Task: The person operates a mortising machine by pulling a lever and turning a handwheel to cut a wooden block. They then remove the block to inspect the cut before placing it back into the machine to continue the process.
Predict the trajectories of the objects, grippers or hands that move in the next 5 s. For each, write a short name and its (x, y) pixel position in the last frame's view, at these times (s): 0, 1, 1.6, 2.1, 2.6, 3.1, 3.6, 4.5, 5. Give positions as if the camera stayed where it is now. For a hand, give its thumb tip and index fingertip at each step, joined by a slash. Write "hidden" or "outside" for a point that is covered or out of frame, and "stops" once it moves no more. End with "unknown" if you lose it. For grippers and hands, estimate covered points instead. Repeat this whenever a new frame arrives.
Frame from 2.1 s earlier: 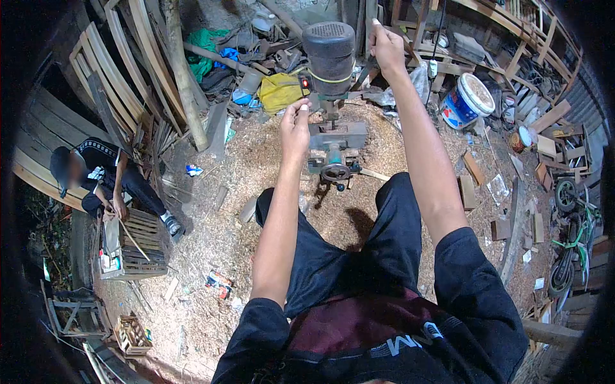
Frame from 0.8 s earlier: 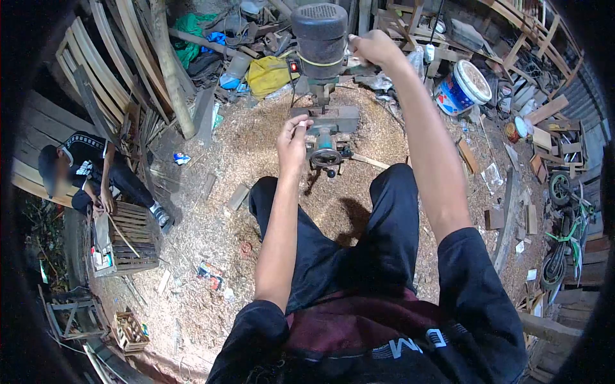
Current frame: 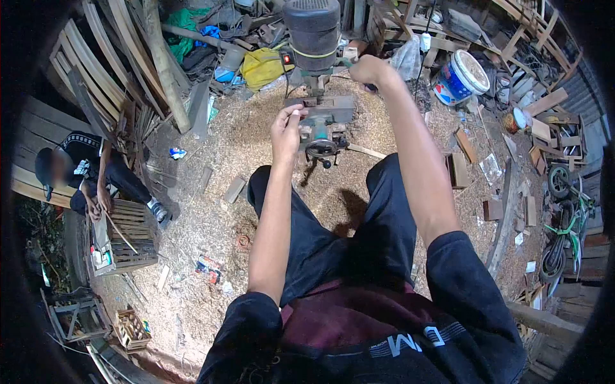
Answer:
long feed lever of the mortising machine: (356, 67) (345, 23) (345, 23) (345, 23) (345, 23) (345, 23) (348, 2) (359, 48) (356, 59)
left hand: (296, 112)/(301, 107) (303, 144)/(300, 137) (305, 150)/(309, 138) (308, 151)/(311, 140) (288, 81)/(285, 74) (315, 4)/outside (315, 8)/outside (292, 74)/(290, 67) (301, 96)/(302, 89)
right hand: (351, 71)/(357, 76) (336, 85)/(337, 91) (319, 165)/(324, 166) (335, 165)/(340, 165) (347, 73)/(351, 76) outside outside (337, 18)/(348, 34) (353, 63)/(356, 69)

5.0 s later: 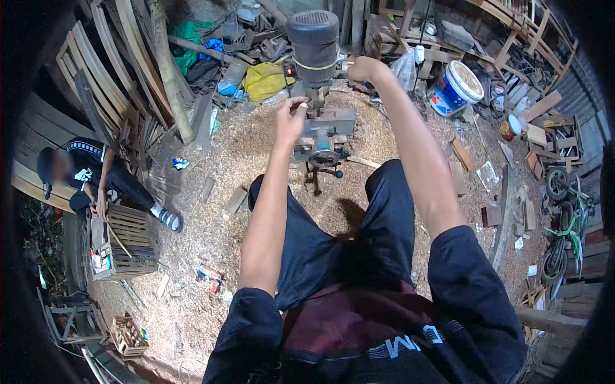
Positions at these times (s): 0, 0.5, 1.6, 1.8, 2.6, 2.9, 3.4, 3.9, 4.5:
long feed lever of the mortising machine: (354, 71) (352, 82) (343, 35) (343, 35) (343, 35) (343, 35) (342, 10) (352, 39) (351, 55)
left hand: (304, 105)/(304, 99) (305, 119)/(305, 114) (313, 157)/(313, 148) (312, 159)/(314, 149) (298, 115)/(296, 108) (306, 32)/(294, 14) (312, 26)/(303, 11) (309, 36)/(302, 21) (291, 92)/(285, 84)
right hand: (351, 74)/(354, 80) (351, 88)/(359, 93) (332, 171)/(338, 174) (334, 171)/(338, 174) (349, 106)/(353, 107) (346, 13)/(351, 16) outside (358, 4)/(352, 18) (337, 35)/(348, 53)

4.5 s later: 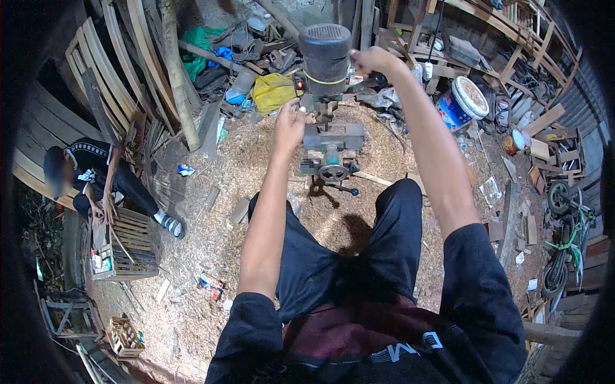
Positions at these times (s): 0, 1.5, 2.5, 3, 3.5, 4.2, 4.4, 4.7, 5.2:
long feed lever of the mortising machine: (361, 73) (362, 77) (357, 57) (357, 57) (360, 48) (365, 73) (366, 73) (365, 73) (364, 89)
left hand: (302, 109)/(297, 100) (315, 157)/(312, 148) (325, 168)/(326, 163) (320, 158)/(320, 153) (309, 60)/(309, 53) (315, 124)/(317, 115) (306, 148)/(307, 140) (304, 181)/(305, 175) (313, 179)/(313, 176)
right hand: (350, 53)/(360, 72) (359, 58)/(354, 75) (349, 195)/(353, 196) (358, 166)/(363, 169) outside (380, 54)/(366, 64) (382, 48)/(371, 66) (356, 64)/(364, 71) (363, 92)/(366, 98)

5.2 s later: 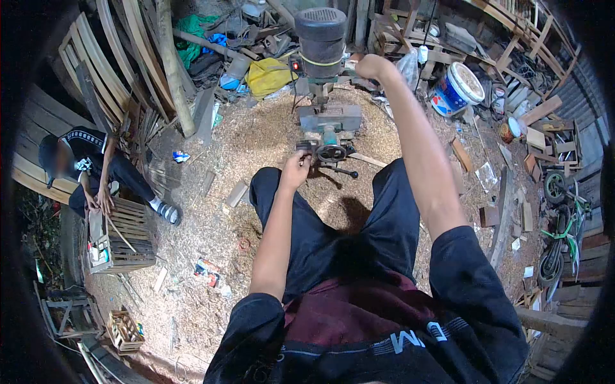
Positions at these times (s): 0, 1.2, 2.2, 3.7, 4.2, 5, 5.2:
long feed lever of the mortising machine: (359, 69) (361, 41) (351, 39) (358, 23) (360, 63) (355, 70) (357, 75)
left hand: (309, 157)/(310, 154) (314, 157)/(314, 153) (321, 150)/(321, 144) (325, 24)/(313, 8) (314, 72)/(305, 55) (303, 135)/(299, 126) (306, 138)/(303, 129)
right hand: (359, 69)/(362, 76) (372, 20)/(369, 18) (352, 175)/(356, 178) outside (378, 46)/(363, 56) (359, 75)/(360, 75) (359, 79)/(362, 79)

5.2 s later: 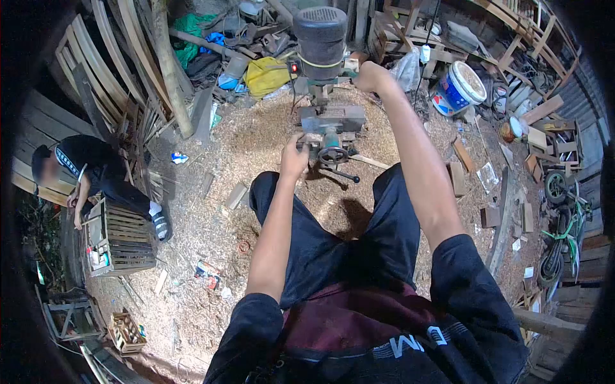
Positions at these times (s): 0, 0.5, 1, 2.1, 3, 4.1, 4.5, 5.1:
long feed lever of the mortising machine: (357, 76) (358, 87) (361, 41) (351, 47) (355, 22) (357, 64) (358, 81) (352, 64)
left hand: (305, 143)/(303, 133) (312, 149)/(310, 140) (313, 149)/(310, 142) (323, 152)/(322, 146) (321, 19)/(313, 3) (305, 162)/(306, 157) (311, 161)/(310, 157) (312, 158)/(311, 155)
right hand: (360, 82)/(364, 82) (360, 101)/(366, 100) (368, 17)/(366, 25) (354, 179)/(357, 182) outside (353, 74)/(361, 78) (360, 87)/(366, 88) (351, 58)/(352, 65)

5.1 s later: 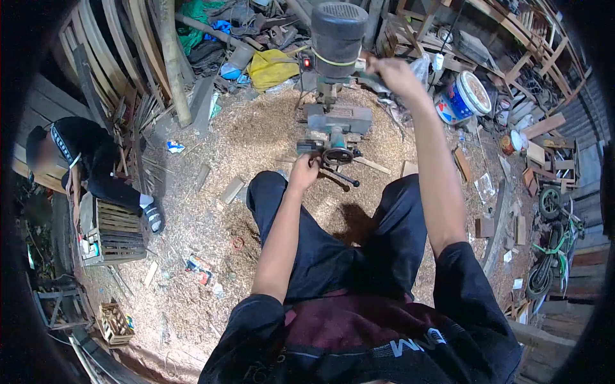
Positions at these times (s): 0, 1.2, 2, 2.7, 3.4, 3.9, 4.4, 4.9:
long feed lever of the mortising machine: (370, 67) (368, 33) (368, 33) (379, 6) (393, 90) (384, 82) (377, 86) (375, 89)
left hand: (317, 159)/(316, 156) (327, 155)/(326, 151) (314, 77)/(310, 67) (350, 17)/(344, 2) (332, 94)/(330, 76) (317, 141)/(316, 131) (321, 157)/(320, 150) (319, 154)/(319, 147)
right hand: (372, 61)/(371, 68) (352, 184)/(356, 186) (386, 68)/(385, 72) outside (404, 73)/(386, 85) (374, 82)/(378, 90) (376, 94)/(382, 99) (372, 100)/(380, 102)

